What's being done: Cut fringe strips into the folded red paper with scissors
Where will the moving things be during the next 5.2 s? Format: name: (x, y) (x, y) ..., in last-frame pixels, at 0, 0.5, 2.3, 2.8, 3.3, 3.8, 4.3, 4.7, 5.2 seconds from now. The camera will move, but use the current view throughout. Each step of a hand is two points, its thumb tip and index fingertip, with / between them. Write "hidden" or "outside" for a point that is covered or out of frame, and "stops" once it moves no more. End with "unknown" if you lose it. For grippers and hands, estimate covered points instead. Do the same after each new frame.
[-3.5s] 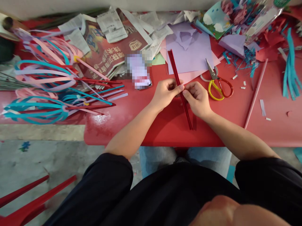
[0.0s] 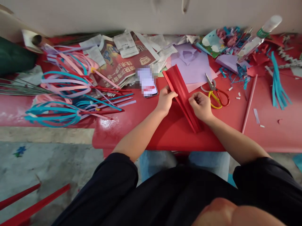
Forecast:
folded red paper: (182, 98) (184, 100) (189, 96) (188, 96) (192, 93) stops
right hand: (190, 99)/(192, 102) (185, 101)/(189, 96) (190, 97)/(194, 87) (190, 97)/(193, 87) (193, 96)/(198, 87) (193, 93)/(199, 87) (193, 90)/(198, 87) stops

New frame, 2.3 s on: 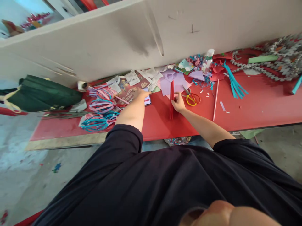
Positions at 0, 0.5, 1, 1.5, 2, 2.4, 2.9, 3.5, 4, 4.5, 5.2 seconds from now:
right hand: (172, 101)/(174, 95) (172, 102)/(174, 95) (175, 100)/(176, 94) (174, 98)/(177, 94) (173, 96)/(176, 94) (173, 96)/(177, 93) (173, 96)/(175, 93) (171, 95)/(174, 92) (173, 94)/(175, 91) (171, 96)/(175, 92) (170, 97)/(174, 92)

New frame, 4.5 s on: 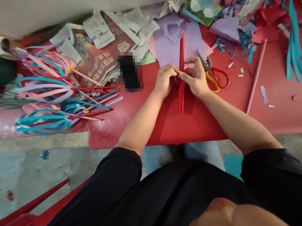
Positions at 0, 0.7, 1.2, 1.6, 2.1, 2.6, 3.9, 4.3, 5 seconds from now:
left hand: (176, 68)/(176, 75) (179, 67)/(176, 75) (182, 68)/(182, 68) (180, 69)/(179, 73) (180, 69)/(179, 74) (180, 69)/(179, 74) (172, 70)/(173, 70) (170, 68)/(173, 70) (170, 69)/(172, 61)
right hand: (180, 74)/(185, 64) (178, 75)/(184, 65) (185, 66)/(185, 67) (181, 68)/(182, 70) (182, 66)/(183, 70) (182, 66)/(183, 71) (179, 74)/(185, 64) (179, 74)/(185, 64) (183, 72)/(190, 59)

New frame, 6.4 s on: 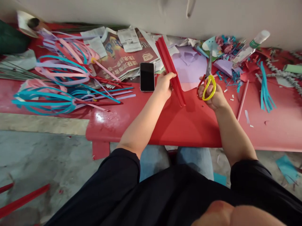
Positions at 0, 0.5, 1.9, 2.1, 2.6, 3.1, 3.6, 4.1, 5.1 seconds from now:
folded red paper: (171, 72) (174, 76) (175, 76) (174, 77) (180, 69) (181, 58) (165, 53) (170, 54) (172, 57)
scissors with red and yellow handles: (208, 78) (207, 81) (201, 84) (202, 85) (202, 87) (208, 83) (191, 95) stops
left hand: (176, 74)/(172, 72) (179, 78)/(176, 78) (185, 71)/(181, 77) (178, 72)/(175, 76) (189, 84)/(182, 76) (188, 83)/(187, 77) (174, 61)/(172, 62) (177, 64)/(176, 62) (182, 67)/(179, 64)
right hand: (205, 85)/(201, 80) (213, 82)/(196, 81) (212, 84)/(194, 82) (210, 88)/(193, 84) (189, 93)/(195, 87) (201, 83)/(199, 81) (187, 100)/(184, 97) (188, 98)/(186, 102) (189, 98)/(188, 104)

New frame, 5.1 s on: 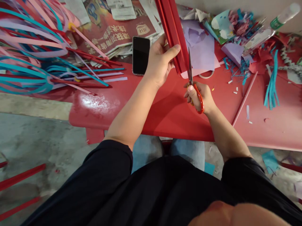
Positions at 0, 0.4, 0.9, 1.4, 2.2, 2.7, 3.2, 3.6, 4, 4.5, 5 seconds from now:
folded red paper: (172, 26) (174, 28) (174, 30) (173, 30) (188, 41) (189, 41) (189, 40) (190, 39) (194, 41) (196, 43) (198, 44)
scissors with red and yellow handles: (193, 84) (192, 84) (191, 84) (190, 86) (196, 85) (196, 83) (196, 84) (194, 84) (198, 83) (200, 82) (200, 81)
left hand: (184, 43)/(180, 39) (182, 44)/(175, 32) (180, 49)/(171, 21) (178, 49)/(171, 31) (192, 61)/(186, 43) (191, 60)/(185, 43) (192, 61)/(185, 43) (191, 61)/(186, 45) (193, 66)/(190, 49) (196, 69)/(192, 54) (197, 72)/(193, 58)
right hand: (188, 86)/(186, 93) (187, 85)/(187, 94) (186, 85)/(189, 97) (183, 91)/(186, 95) (193, 87)/(189, 96) (191, 85)/(188, 91) (189, 85)/(189, 94) (188, 90)/(187, 93) (196, 90)/(187, 92) (196, 85)/(192, 95) (197, 83)/(193, 96)

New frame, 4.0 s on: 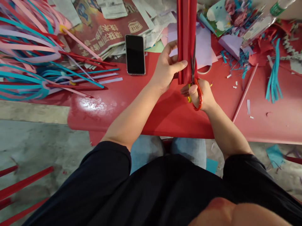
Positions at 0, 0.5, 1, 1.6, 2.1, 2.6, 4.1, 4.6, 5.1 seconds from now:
folded red paper: (187, 35) (189, 36) (191, 38) (190, 38) (179, 37) (179, 40) (185, 43) (183, 43) (189, 47)
left hand: (188, 62)/(183, 43) (191, 64)/(186, 49) (192, 67)/(187, 53) (192, 67)/(187, 55) (178, 44)/(175, 52) (182, 50)/(177, 56) (188, 56)/(182, 61) (187, 56)/(183, 60) (191, 62)/(187, 65)
right hand: (190, 87)/(184, 89) (191, 82)/(189, 93) (192, 80)/(190, 93) (189, 78)/(192, 90) (180, 85)/(189, 92) unknown

